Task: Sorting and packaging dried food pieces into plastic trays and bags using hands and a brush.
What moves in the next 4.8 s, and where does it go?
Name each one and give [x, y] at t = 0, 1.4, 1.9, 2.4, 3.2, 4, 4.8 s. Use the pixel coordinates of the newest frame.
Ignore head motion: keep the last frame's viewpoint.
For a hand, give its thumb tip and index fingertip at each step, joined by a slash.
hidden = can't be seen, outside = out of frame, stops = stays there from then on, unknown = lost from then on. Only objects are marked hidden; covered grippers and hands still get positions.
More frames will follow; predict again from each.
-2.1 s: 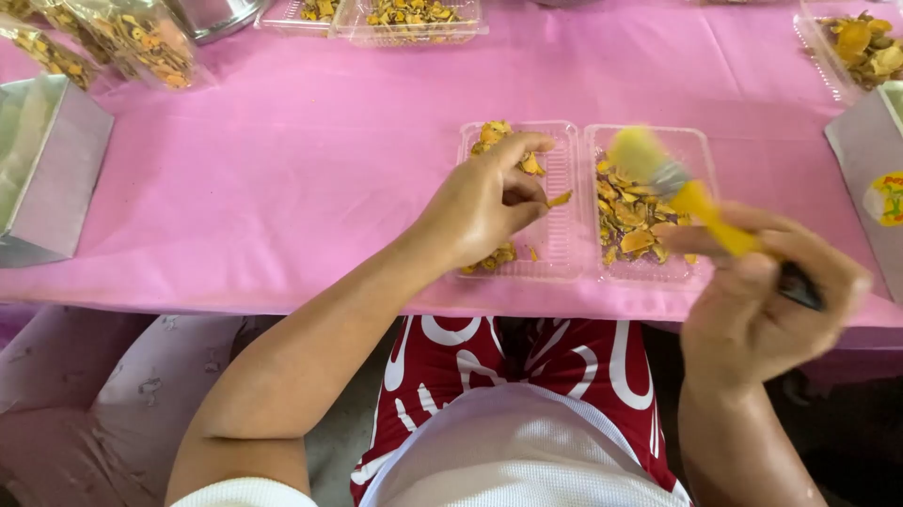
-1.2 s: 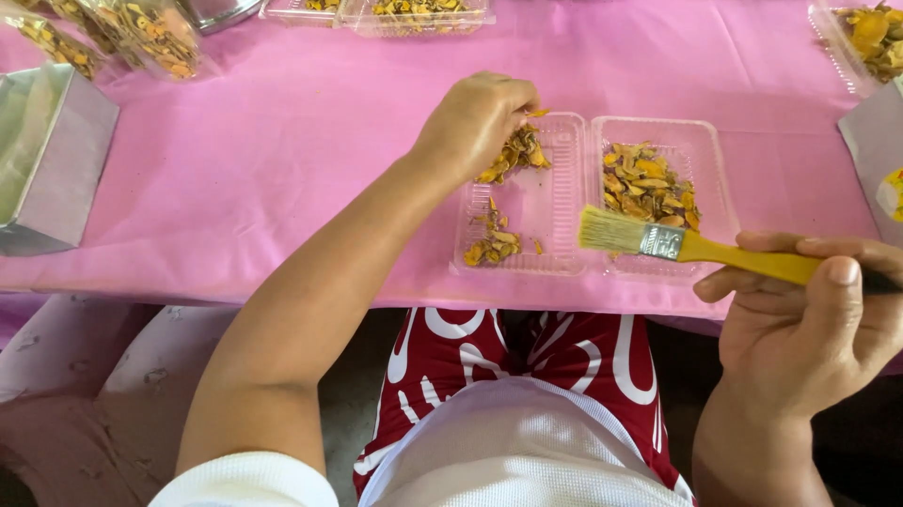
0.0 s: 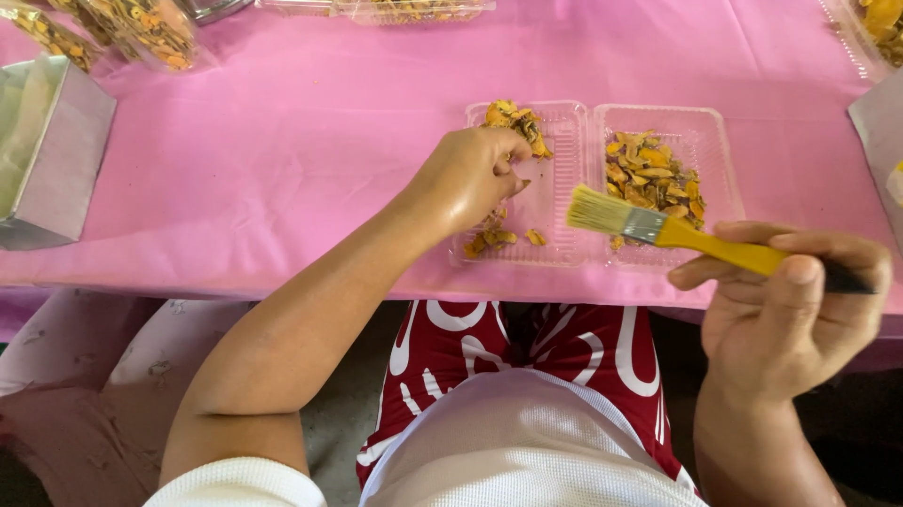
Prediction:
yellow-handled paintbrush: [713, 245] [762, 211] [761, 222] [666, 224] [702, 257] [724, 266] [669, 230]
small dried turmeric slice: [535, 237] [535, 237] [536, 238] [545, 176] [510, 111] hidden hidden
left hand: [520, 180]/[529, 160] [456, 122]/[491, 131] [538, 232]/[507, 245] [542, 186]/[543, 184] [510, 108]/[504, 113] [474, 237]/[480, 230] [518, 188]/[537, 160]
right hand: [804, 260]/[795, 241] [848, 272]/[845, 242] [848, 280]/[837, 249] [733, 251]/[726, 235] [778, 279]/[770, 263] [815, 294]/[803, 275] [742, 273]/[740, 246]

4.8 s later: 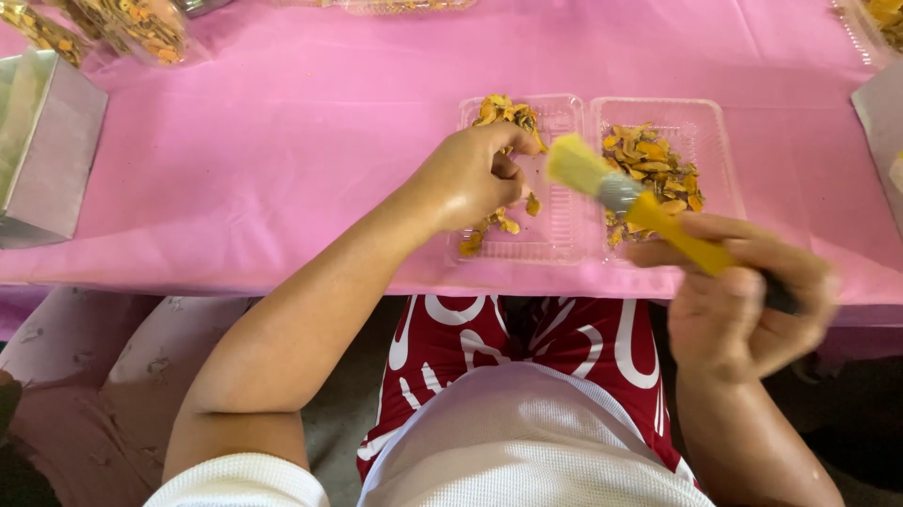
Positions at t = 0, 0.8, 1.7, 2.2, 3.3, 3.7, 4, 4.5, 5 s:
yellow-handled paintbrush: [669, 228] [693, 229] [679, 227] [646, 239] [694, 269] [691, 271] [690, 271] [646, 254] [705, 230]
small dried turmeric slice: [532, 204] [517, 104] hidden hidden hidden hidden hidden hidden hidden
small dried turmeric slice: [509, 225] [509, 225] [524, 199] [531, 185] hidden hidden hidden hidden hidden
left hand: [516, 185]/[536, 156] [502, 90]/[523, 88] [510, 221]/[506, 230] [527, 196]/[534, 187] [468, 120]/[486, 145] [446, 211]/[473, 216] [464, 206]/[491, 210] [526, 183]/[536, 153] [502, 88]/[539, 84]
right hand: [742, 272]/[740, 244] [750, 265]/[756, 242] [715, 261]/[718, 248] [712, 258]/[702, 243] [774, 294]/[761, 278] [776, 295]/[760, 277] [769, 294]/[759, 275] [712, 258]/[693, 253] [779, 266]/[778, 244]

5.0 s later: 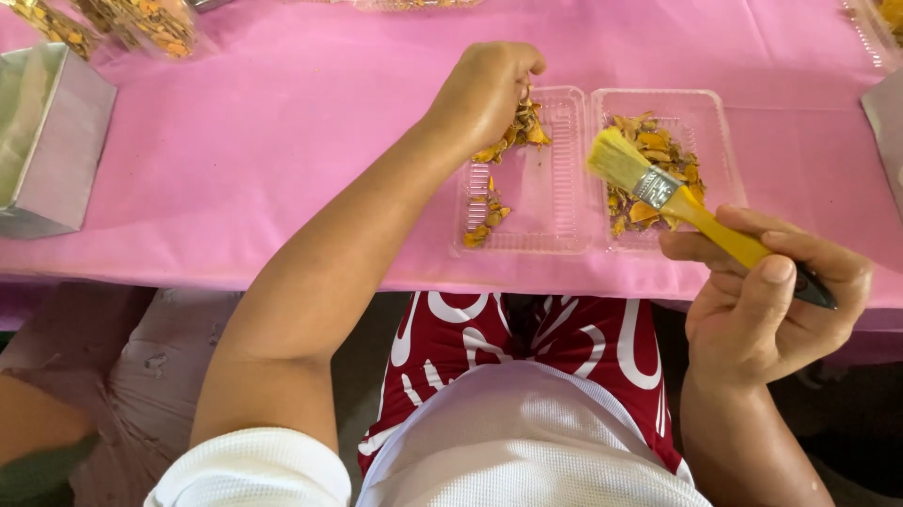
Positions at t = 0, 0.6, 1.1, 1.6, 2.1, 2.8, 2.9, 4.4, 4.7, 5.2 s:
yellow-handled paintbrush: [705, 223] [711, 235] [689, 234] [699, 200] [718, 222] [711, 230] [711, 230] [682, 247] stops
left hand: [505, 82]/[542, 78] [473, 221]/[477, 217] [509, 196]/[511, 202] [538, 188]/[536, 192] [516, 92]/[508, 106] [465, 196]/[476, 203] [461, 197]/[475, 204] [481, 218]/[484, 220] [449, 234]/[477, 213] [463, 235]/[475, 225]
right hand: [780, 258]/[779, 237] [791, 267]/[784, 250] [768, 262]/[766, 247] [780, 248]/[787, 226] [797, 262]/[795, 243] [791, 263]/[791, 248] [792, 264]/[798, 251] [758, 265]/[750, 249] stops

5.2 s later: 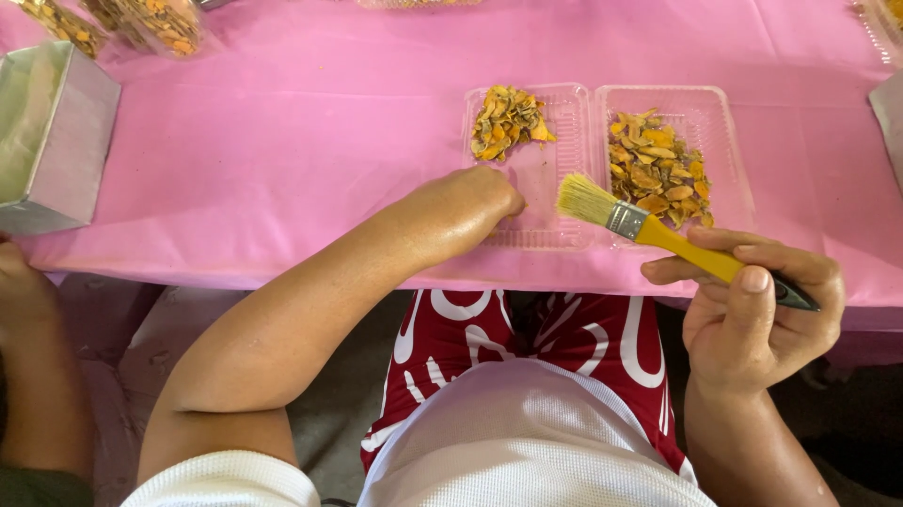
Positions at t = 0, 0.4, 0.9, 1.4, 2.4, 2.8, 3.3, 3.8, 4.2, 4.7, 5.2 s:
yellow-handled paintbrush: [683, 246] [684, 247] [686, 251] [686, 251] [647, 236] [719, 212] [721, 230] [714, 232] [704, 233] [659, 236] [720, 186]
round dried turmeric slice: [479, 232] [479, 232] [479, 232] [479, 232] [541, 174] [535, 107] hidden hidden hidden hidden hidden
left hand: [466, 232]/[478, 223] [484, 219]/[482, 211] [465, 203]/[489, 219] [462, 210]/[478, 210] [531, 178]/[528, 179] [527, 111]/[519, 116] [467, 126]/[505, 119] [477, 204]/[491, 216] [485, 202]/[494, 210] [542, 167]/[542, 181] [511, 89]/[504, 101]
right hand: [759, 266]/[753, 248] [761, 270]/[752, 252] [763, 271]/[753, 253] [763, 274]/[756, 254] [700, 242]/[685, 234] [801, 241]/[793, 222] [795, 254]/[790, 239] [792, 257]/[784, 240] [780, 260]/[769, 244] [726, 260]/[715, 244] [752, 225]/[757, 211]

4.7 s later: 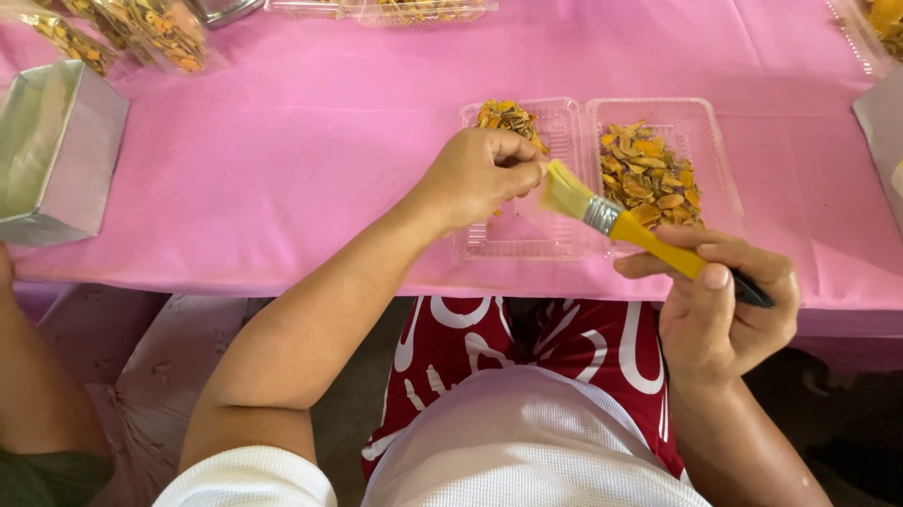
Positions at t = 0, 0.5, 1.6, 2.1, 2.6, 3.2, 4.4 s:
yellow-handled paintbrush: [652, 242] [714, 195] [690, 253] stops
small clear zip bag: hidden hidden hidden hidden [542, 214] [526, 172] [386, 142]
left hand: [539, 178]/[539, 190] [508, 103]/[502, 114] [470, 222]/[468, 167] [485, 201]/[459, 138] [501, 221]/[502, 180] [563, 278]/[483, 121] [455, 188]/[436, 32]
right hand: [716, 265]/[706, 250] [741, 232]/[746, 218] unknown

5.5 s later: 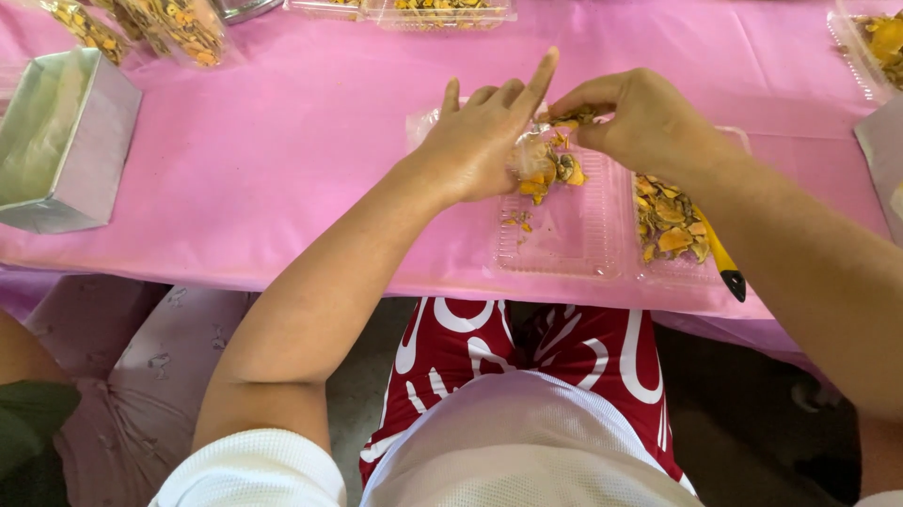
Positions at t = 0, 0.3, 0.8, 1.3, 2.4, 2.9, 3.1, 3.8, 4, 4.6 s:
small clear zip bag: [480, 141] [501, 148] [517, 160] [524, 150] [506, 154] [489, 152] [512, 162] [522, 164] [507, 145] [486, 127]
bunch of dried turmeric slices: [573, 118] [572, 115] [573, 124] [558, 134] hidden hidden hidden hidden hidden hidden
bunch of dried turmeric slices: hidden hidden hidden hidden [554, 189] [583, 124] [575, 135] [550, 150] hidden hidden
bunch of dried turmeric slices: hidden hidden hidden hidden hidden hidden hidden hidden [557, 174] [535, 157]
left hand: [520, 191]/[551, 53] [532, 186]/[566, 55] [535, 196]/[564, 42] [562, 191]/[550, 15] [528, 207]/[510, 37] [518, 195]/[547, 48] [539, 191]/[568, 57] [562, 195]/[545, 33] [539, 179]/[503, 9] [513, 184]/[480, 2]
right hand: [576, 136]/[552, 115] [563, 149]/[564, 102] [570, 146]/[560, 112] [586, 121]/[572, 120] [566, 199]/[551, 178] [588, 147]/[564, 111] [582, 153]/[560, 137] [586, 129]/[566, 130] [597, 88]/[580, 72] [551, 170]/[535, 158]

